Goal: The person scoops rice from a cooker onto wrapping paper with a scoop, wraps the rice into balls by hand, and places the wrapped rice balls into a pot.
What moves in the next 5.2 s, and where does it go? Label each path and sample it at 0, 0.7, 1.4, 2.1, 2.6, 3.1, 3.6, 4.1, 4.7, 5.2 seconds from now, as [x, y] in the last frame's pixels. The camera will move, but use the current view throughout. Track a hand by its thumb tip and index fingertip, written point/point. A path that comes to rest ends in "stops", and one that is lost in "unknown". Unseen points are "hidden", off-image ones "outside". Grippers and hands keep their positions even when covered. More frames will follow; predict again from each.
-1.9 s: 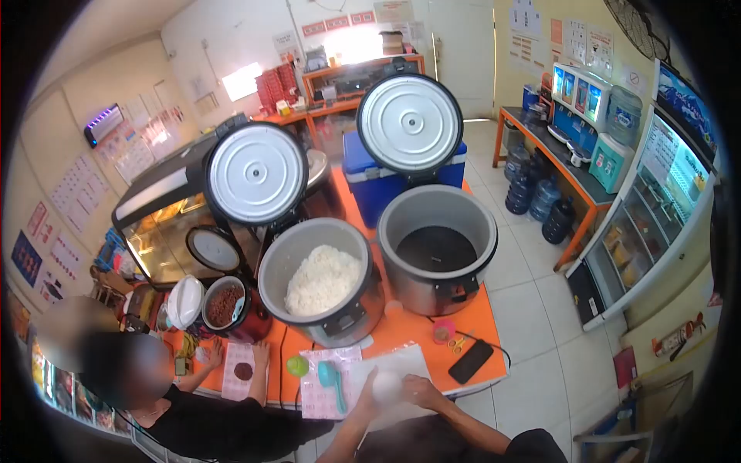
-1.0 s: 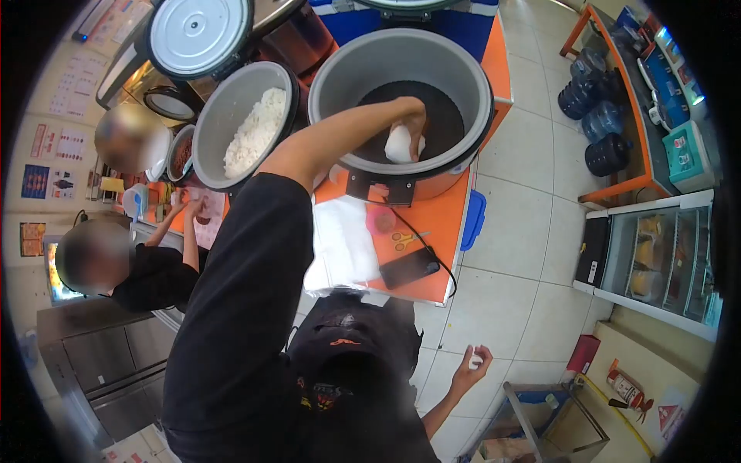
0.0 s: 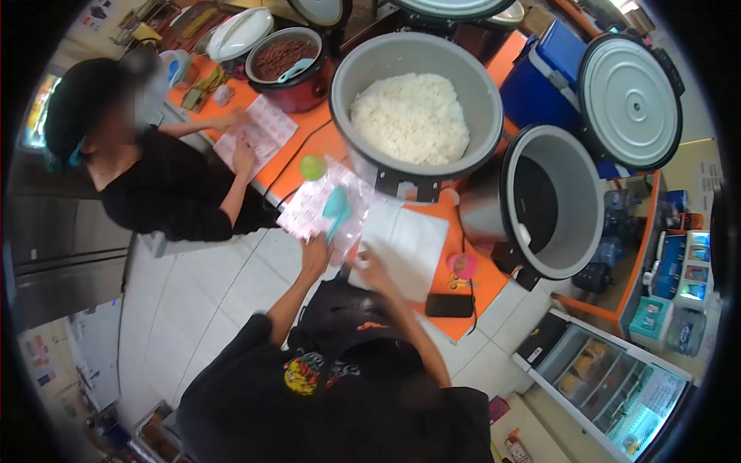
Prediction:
teal rice scoop: [337, 208] [377, 94] [377, 117] [369, 88] [385, 115] [379, 120] [384, 117] [380, 126] [375, 105] [385, 135]
left hand: [332, 245]/[324, 239] [384, 199]/[344, 152] [380, 196]/[345, 150] [379, 198]/[343, 149] [381, 197]/[344, 149] [379, 196]/[348, 151] [381, 197]/[349, 151] [380, 195]/[351, 150] [387, 200]/[355, 157] [386, 200]/[356, 157]
right hand: [349, 263]/[358, 250] [396, 99]/[410, 95] [397, 126]/[412, 120] [392, 108]/[411, 107] [407, 127]/[425, 125] [404, 129]/[423, 130] [412, 124]/[428, 119] [403, 135]/[413, 132] [394, 128]/[402, 134] [402, 151]/[414, 148]

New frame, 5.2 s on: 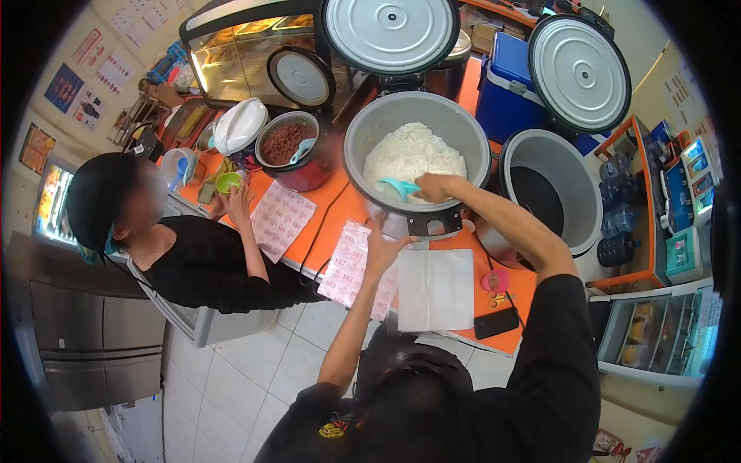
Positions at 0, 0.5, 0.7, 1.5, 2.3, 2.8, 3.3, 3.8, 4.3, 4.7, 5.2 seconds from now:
teal rice scoop: [397, 188] [393, 187] [397, 191] [478, 274] [443, 298] [370, 269] stops
white wrapped rice ball: hidden hidden hidden [476, 266] [451, 283] [439, 290] [439, 290] [439, 290] [439, 290] [439, 290] [441, 303]
white wrapping paper sheet: [435, 289] [435, 289] [435, 289] [435, 289] [435, 289] [435, 289] [435, 289] [436, 294] [436, 293] [434, 301] [435, 306]
left hand: [415, 240]/[379, 212] [418, 242]/[383, 213] [420, 238]/[388, 209] [430, 321]/[433, 298] [414, 274]/[418, 258] [414, 266]/[423, 260] [420, 260]/[419, 253] [421, 265]/[420, 258] [411, 258]/[406, 244] [403, 272]/[414, 269] [441, 309]/[448, 292]
right hand: [415, 197]/[423, 191] [412, 190]/[418, 186] [419, 193]/[424, 192] [481, 301]/[472, 306] [454, 331]/[459, 306] [380, 296]/[390, 282] [435, 258]/[438, 251] [436, 266]/[438, 259] [443, 270]/[446, 265] [459, 290]/[458, 287] [465, 298]/[468, 285]

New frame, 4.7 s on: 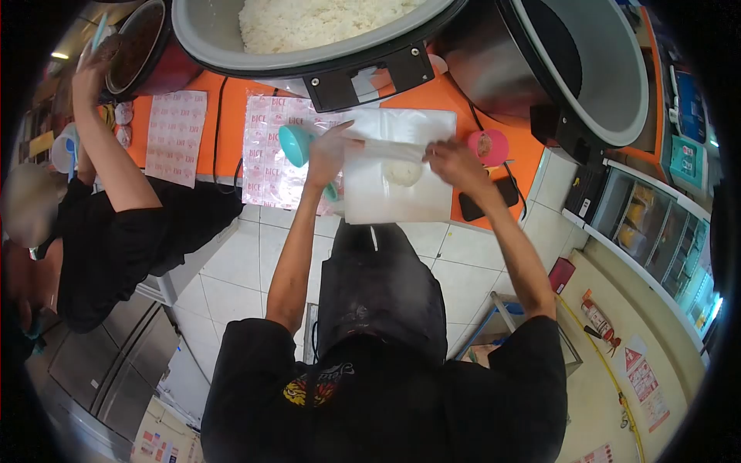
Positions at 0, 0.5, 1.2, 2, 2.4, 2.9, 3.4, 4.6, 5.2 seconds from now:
white wrapped rice ball: [402, 169] [407, 186] [405, 182] [403, 174] [406, 167] [406, 182] [404, 174] [463, 210] [510, 61]
white wrapping paper sheet: [398, 176] [402, 185] [400, 186] [400, 183] [404, 181] [404, 194] hidden hidden hidden
left hand: [342, 149]/[357, 142] [408, 197]/[416, 170] [405, 231]/[404, 186] [402, 159]/[397, 152] [378, 160]/[390, 148] [388, 200]/[391, 186] [386, 165]/[388, 156] [474, 252]/[467, 198] [507, 73]/[515, 59]
right hand: [433, 163]/[431, 159] [444, 173]/[446, 155] [430, 199]/[437, 191] [417, 166]/[425, 142] [432, 164]/[429, 142] [428, 196]/[428, 179] [424, 162]/[423, 158] [548, 238]/[565, 258] unknown

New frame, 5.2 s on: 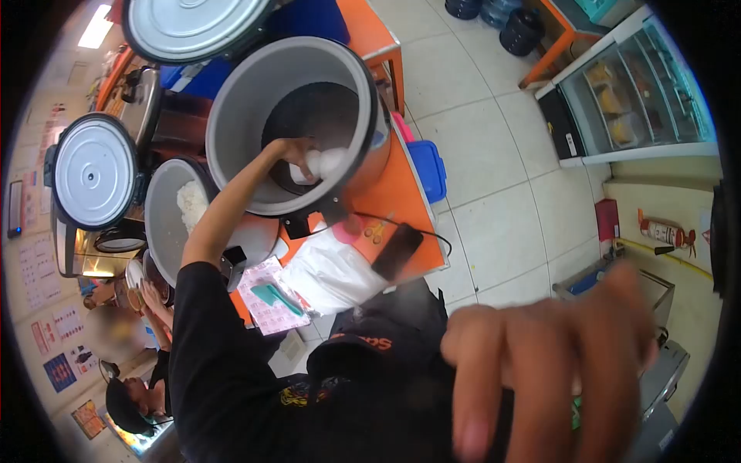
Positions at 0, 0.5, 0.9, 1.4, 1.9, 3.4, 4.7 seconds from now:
teal rice scoop: [271, 296] [271, 296] [271, 296] [262, 301] [160, 264] [191, 271] [318, 274]
white wrapped rice ball: [304, 168] [302, 177] [288, 179] [288, 179] hidden hidden hidden
left hand: [307, 180]/[319, 151] [308, 165]/[303, 133] [268, 306]/[270, 310] [279, 320]/[279, 318] [220, 324]/[190, 315] [225, 298]/[194, 294] [329, 307]/[293, 287]
right hand: [663, 393]/[635, 410] [486, 456]/[344, 426] outside/[162, 430] [125, 424]/[114, 403] [173, 292]/[170, 278] [188, 275]/[192, 264] [345, 286]/[321, 275]

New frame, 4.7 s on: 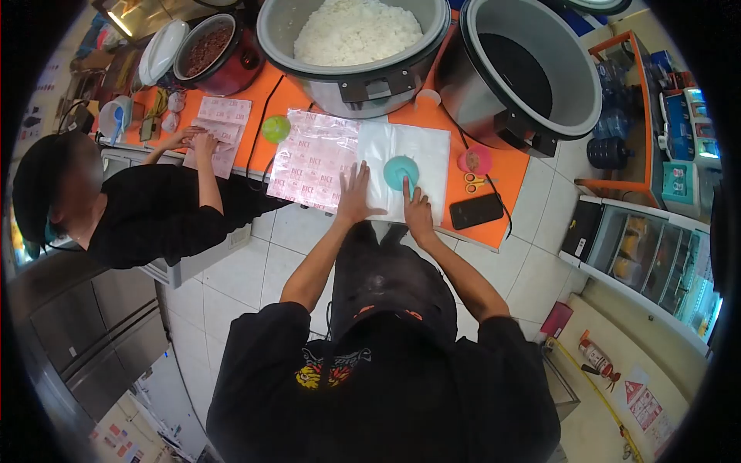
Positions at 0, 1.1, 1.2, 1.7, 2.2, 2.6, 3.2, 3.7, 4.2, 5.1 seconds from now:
teal rice scoop: [402, 175] [315, 165] [309, 150] stops
white wrapped rice ball: hidden [395, 163] [395, 163] [395, 163] [395, 163] [395, 163] [398, 184] [396, 180] [394, 173] [392, 184]
white wrapping paper sheet: [403, 174] [403, 174] [403, 174] [395, 176] [396, 178] [388, 183] [398, 193] [395, 187] [392, 186] hidden
left hand: [385, 213]/[365, 168] [373, 129]/[364, 128] [372, 127]/[364, 123] [365, 135]/[364, 127] [391, 149]/[392, 129] [346, 145]/[355, 137] [394, 196]/[396, 171] [387, 184]/[386, 181] [383, 166]/[382, 155] [374, 177]/[376, 172]
right hand: [415, 205]/[408, 178] [323, 197]/[335, 183] [331, 196]/[344, 182] [418, 138]/[421, 129] [415, 148]/[419, 143] [415, 183]/[415, 177] [432, 181]/[435, 172] [414, 182]/[421, 168] [415, 168]/[415, 154] [412, 190]/[411, 180]

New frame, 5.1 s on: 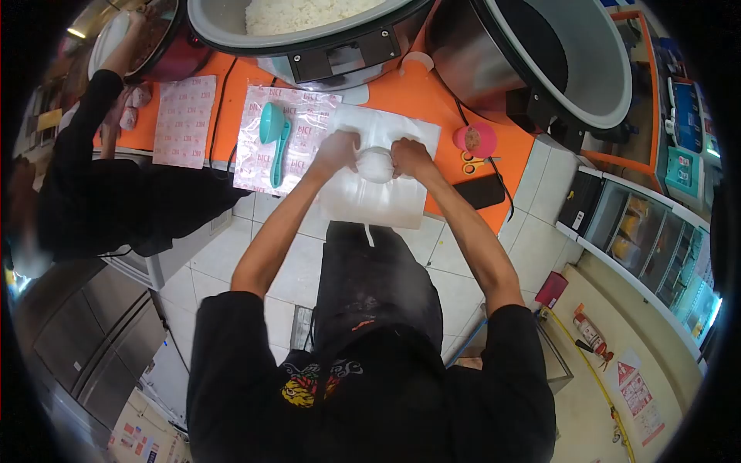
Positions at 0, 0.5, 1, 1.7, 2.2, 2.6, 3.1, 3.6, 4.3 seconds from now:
teal rice scoop: [274, 128] [274, 128] [274, 128] [274, 128] [274, 128] [274, 128] [277, 134] [252, 43] outside
white wrapped rice ball: [375, 164] [354, 178] [319, 173] [542, 33] [446, 43] [543, 29] hidden hidden hidden
left hand: [353, 159]/[356, 153] [344, 161]/[343, 154] [303, 154]/[319, 149] [571, 65]/[582, 22] [457, 45]/[466, 38] [414, 61]/[412, 55] [300, 160]/[276, 150] [217, 139]/[195, 86] [310, 82]/[229, 62]
right hand: [399, 173]/[398, 160] [353, 205]/[352, 193] [317, 205]/[323, 199] [504, 246]/[510, 256] [509, 250]/[518, 256] [479, 217]/[492, 224] [301, 182]/[312, 154] [235, 61]/[231, 17] outside

